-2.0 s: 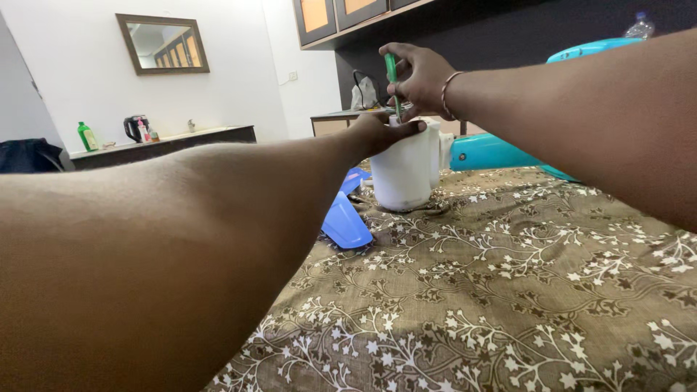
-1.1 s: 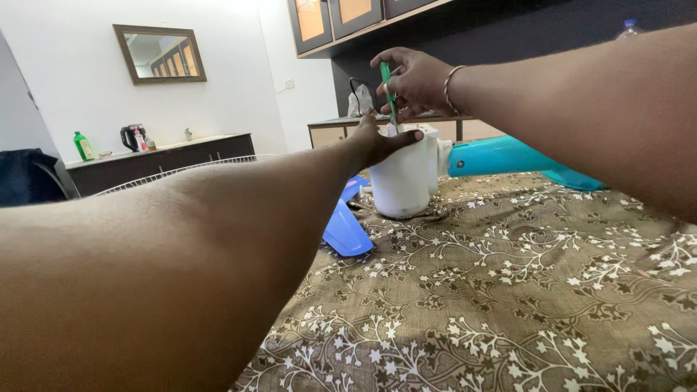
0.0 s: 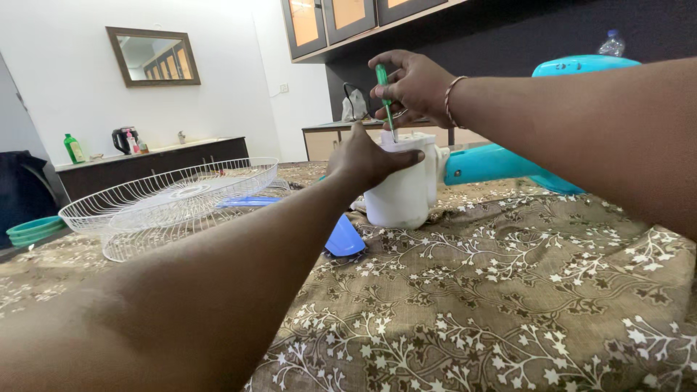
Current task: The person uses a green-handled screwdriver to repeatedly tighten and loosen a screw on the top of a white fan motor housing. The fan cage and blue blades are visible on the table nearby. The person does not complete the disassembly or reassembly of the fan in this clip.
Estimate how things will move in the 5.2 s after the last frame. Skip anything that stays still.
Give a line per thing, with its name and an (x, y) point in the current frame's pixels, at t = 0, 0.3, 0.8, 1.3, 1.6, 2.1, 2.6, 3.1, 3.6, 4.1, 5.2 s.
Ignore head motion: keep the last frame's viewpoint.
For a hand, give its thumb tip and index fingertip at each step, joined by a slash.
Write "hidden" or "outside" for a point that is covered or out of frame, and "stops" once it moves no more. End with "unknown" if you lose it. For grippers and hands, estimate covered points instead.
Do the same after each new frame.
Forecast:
right hand: (377, 91)/(370, 66) (378, 96)/(376, 69) (377, 95)/(379, 70) (382, 103)/(375, 67) (379, 97)/(367, 60) (383, 95)/(376, 68) (375, 97)/(361, 63) (383, 91)/(375, 65) (381, 88)/(368, 62) (397, 89)/(385, 60) (383, 89)/(378, 69)

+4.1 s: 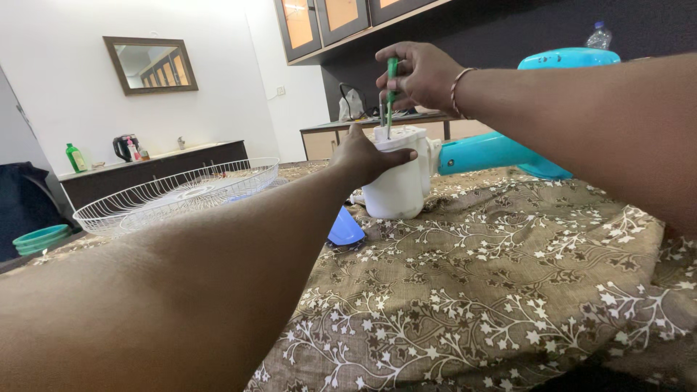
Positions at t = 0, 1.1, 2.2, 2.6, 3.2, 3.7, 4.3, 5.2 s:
green-handled screwdriver: (391, 91) (385, 92) (410, 99) (408, 118) (424, 88) (419, 103) (412, 118) (414, 132)
left hand: (414, 159)/(356, 132) (414, 159)/(358, 131) (418, 157)/(359, 133) (414, 157)/(359, 133) (417, 158)/(358, 128) (417, 157)/(357, 127) (416, 157)/(357, 130) (384, 137)/(390, 132)
right hand: (390, 85)/(378, 57) (376, 85)/(372, 66) (408, 93)/(403, 74) (405, 123)/(403, 112) (423, 75)/(432, 57) (413, 85)/(436, 77) (405, 120)/(417, 110) (409, 139)/(422, 128)

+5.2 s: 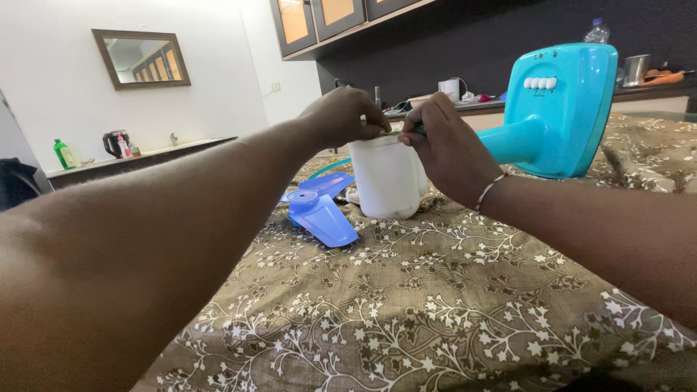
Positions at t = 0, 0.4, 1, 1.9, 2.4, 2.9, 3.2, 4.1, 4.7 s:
green-handled screwdriver: (407, 130) (420, 123) (425, 119) (445, 166) (446, 166) (449, 156) (450, 153) (378, 114) hidden
left hand: (378, 135)/(384, 130) (382, 132)/(383, 132) (383, 133)/(384, 136) (385, 137)/(382, 126) (385, 134)/(372, 133) (380, 141)/(366, 134) (380, 132)/(370, 131) (266, 188)/(254, 196) (258, 235)/(242, 238)
right hand: (403, 137)/(416, 125) (411, 124)/(420, 112) (441, 60)/(446, 45) (398, 124)/(405, 125) (396, 124)/(400, 122) (395, 130)/(399, 126) (395, 132)/(397, 137) (384, 127)/(384, 116) (388, 128)/(388, 121)

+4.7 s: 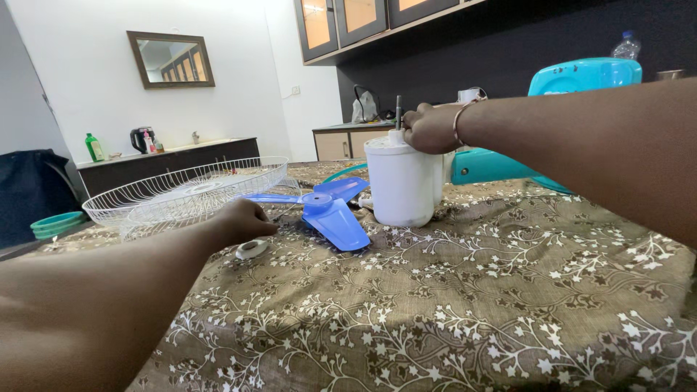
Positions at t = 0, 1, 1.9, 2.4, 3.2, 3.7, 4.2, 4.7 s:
green-handled screwdriver: hidden (401, 119) (399, 88) (414, 102) (402, 95) (398, 93) (393, 94) (387, 94)
fan with white motor housing and teal base: (403, 182) (403, 182) (417, 179) (412, 182) stops
left hand: (276, 232)/(260, 234) (406, 131)/(366, 119) (438, 165)/(387, 122) (433, 171)/(390, 128) (425, 170)/(384, 132) stops
right hand: (411, 133)/(411, 126) (412, 132)/(415, 123) (386, 63)/(386, 60) (408, 76)/(413, 76) (392, 74)/(399, 70) (388, 76)/(393, 72) (377, 82)/(381, 63) (376, 80)/(371, 64)

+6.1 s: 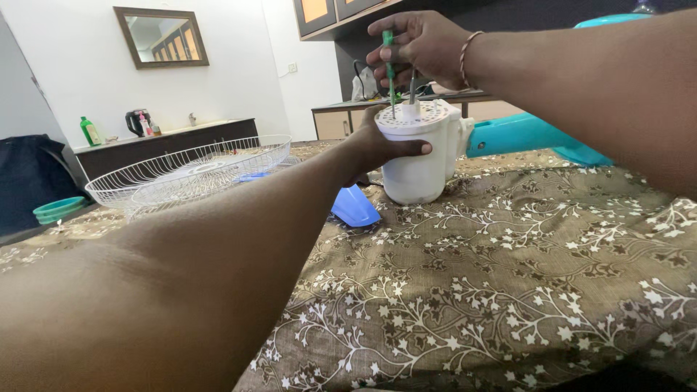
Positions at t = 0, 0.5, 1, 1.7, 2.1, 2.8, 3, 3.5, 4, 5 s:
green-handled screwdriver: (390, 68) (377, 58) (393, 42) (401, 67) (397, 67) (393, 70) (384, 72) (396, 69) stops
left hand: (429, 150)/(384, 108) (433, 147)/(386, 106) (430, 148)/(390, 107) (430, 146)/(384, 112) (426, 119)/(376, 116) stops
right hand: (384, 53)/(373, 33) (371, 80)/(381, 68) (386, 42)/(394, 21) (394, 69)/(395, 32) (385, 62)/(385, 37) (386, 57)/(378, 39) (364, 65)/(366, 41) (393, 52)/(381, 39) (381, 58)/(373, 33) (386, 71)/(385, 34)

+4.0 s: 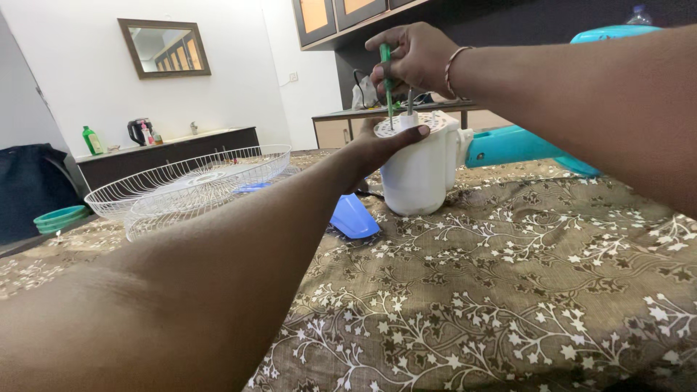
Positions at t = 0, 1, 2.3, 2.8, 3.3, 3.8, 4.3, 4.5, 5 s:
right hand: (378, 71)/(370, 47) (383, 84)/(382, 48) (394, 75)/(388, 44) (388, 73)/(386, 42) (388, 75)/(386, 42) (386, 75)/(383, 46) (380, 65)/(373, 46) (379, 59)/(370, 50) (376, 71)/(374, 52)

